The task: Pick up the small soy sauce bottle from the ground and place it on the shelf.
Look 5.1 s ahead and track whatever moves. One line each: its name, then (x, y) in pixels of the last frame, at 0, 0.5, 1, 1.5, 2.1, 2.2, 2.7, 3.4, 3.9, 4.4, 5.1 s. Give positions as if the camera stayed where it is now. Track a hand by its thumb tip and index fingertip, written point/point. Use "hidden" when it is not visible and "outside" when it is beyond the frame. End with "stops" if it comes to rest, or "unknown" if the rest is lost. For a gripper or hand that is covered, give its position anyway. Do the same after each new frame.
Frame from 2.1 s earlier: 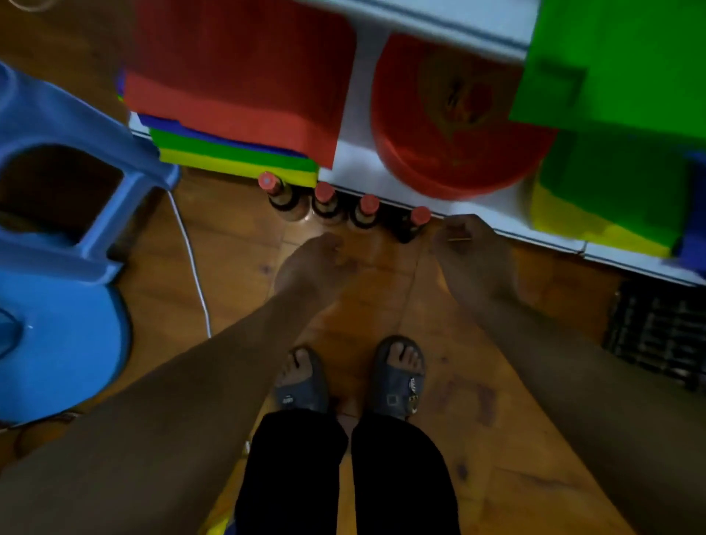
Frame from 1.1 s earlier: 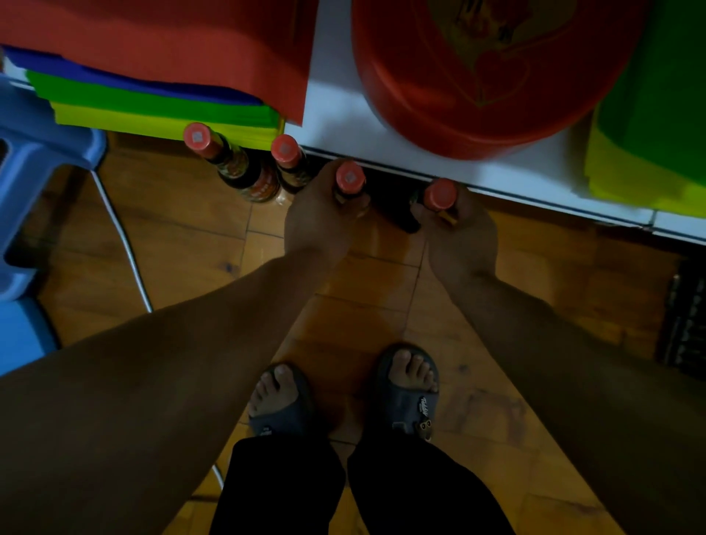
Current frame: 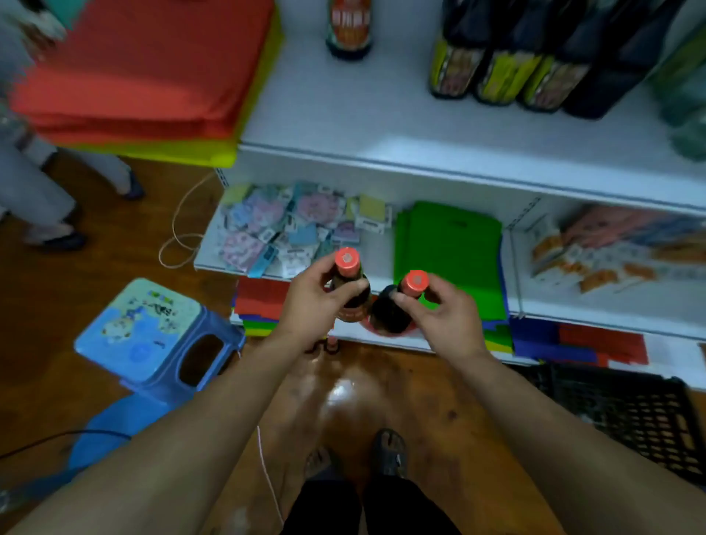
small soy sauce bottle with orange label: (351, 289) (376, 152) (433, 25) (403, 23) (388, 28) (376, 33) (359, 30) (302, 19) outside outside outside
square dark soy sauce bottle: (397, 306) (462, 185) (559, 41) (509, 39) (492, 54) (490, 55) (478, 47) (483, 54) stops
small soy sauce bottle with orange label: (350, 24) (350, 24) (350, 24) (350, 24) (350, 24) (350, 24) (350, 24) (350, 24) (350, 24) (356, 0) (365, 12)
left hand: (363, 285)/(356, 262) (413, 89)/(414, 50) outside outside (408, 26)/outside (395, 25)/outside (376, 33)/outside (319, 18)/outside outside outside outside
right hand: (394, 295)/(401, 281) (486, 116)/(495, 113) outside outside (470, 71)/(513, 31) (466, 74)/(511, 33) (448, 67)/(502, 36) (399, 99)/(416, 90) (354, 35)/(377, 28) outside (342, 10)/outside

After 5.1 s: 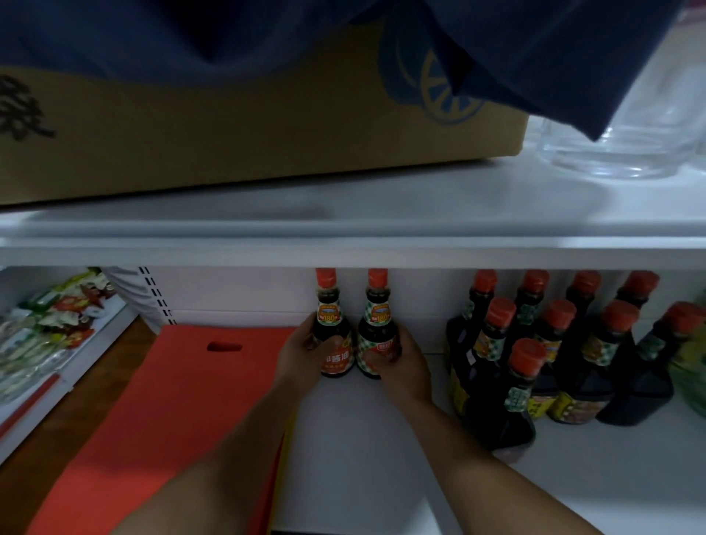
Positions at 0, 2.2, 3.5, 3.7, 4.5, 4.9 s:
small soy sauce bottle with orange label: (331, 329) hidden hidden hidden (316, 289) (316, 289)
small soy sauce bottle with orange label: (377, 329) hidden hidden hidden (371, 305) (371, 305)
left hand: (338, 341)/(331, 313) outside outside outside outside outside
right hand: (362, 355)/(382, 322) outside outside outside outside outside

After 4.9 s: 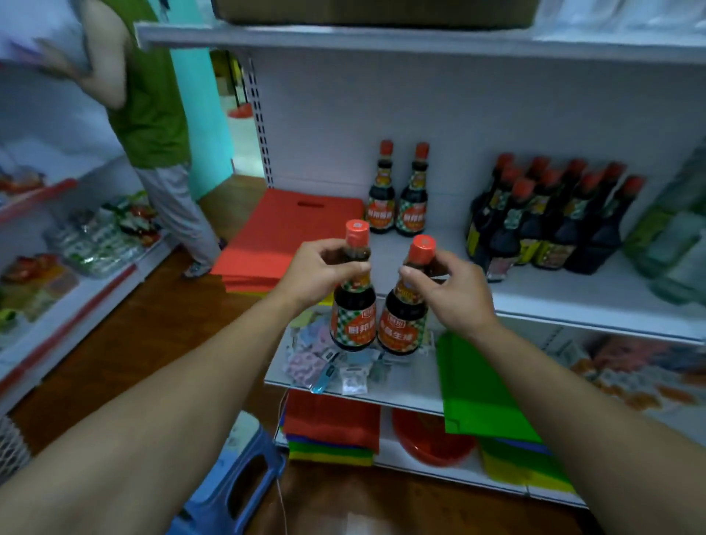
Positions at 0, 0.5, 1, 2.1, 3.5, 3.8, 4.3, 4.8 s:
small soy sauce bottle with orange label: (354, 296) (376, 236) (385, 219) (379, 229) (379, 214) (383, 215) stops
small soy sauce bottle with orange label: (407, 303) (428, 238) (431, 217) (417, 218) (416, 201) (421, 202) stops
left hand: (365, 270)/(366, 256) (393, 199)/(391, 185) (402, 190)/(399, 178) (385, 225)/(380, 210) (385, 211)/(381, 183) (388, 212)/(381, 184) (388, 214)/(383, 182) (379, 182)/(386, 194)
right hand: (403, 267)/(408, 263) (425, 198)/(432, 200) (424, 188)/(427, 194) (406, 228)/(417, 209) (403, 219)/(413, 183) (407, 221)/(414, 187) (410, 223)/(418, 189) (430, 197)/(421, 190)

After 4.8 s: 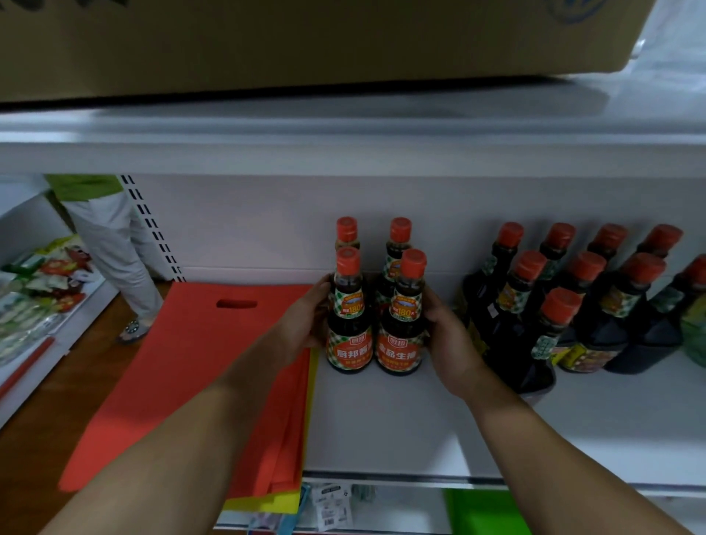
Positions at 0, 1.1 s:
left hand: (332, 279)/(346, 285) (339, 319)/(344, 298)
right hand: (410, 303)/(395, 284) (421, 306)/(409, 296)

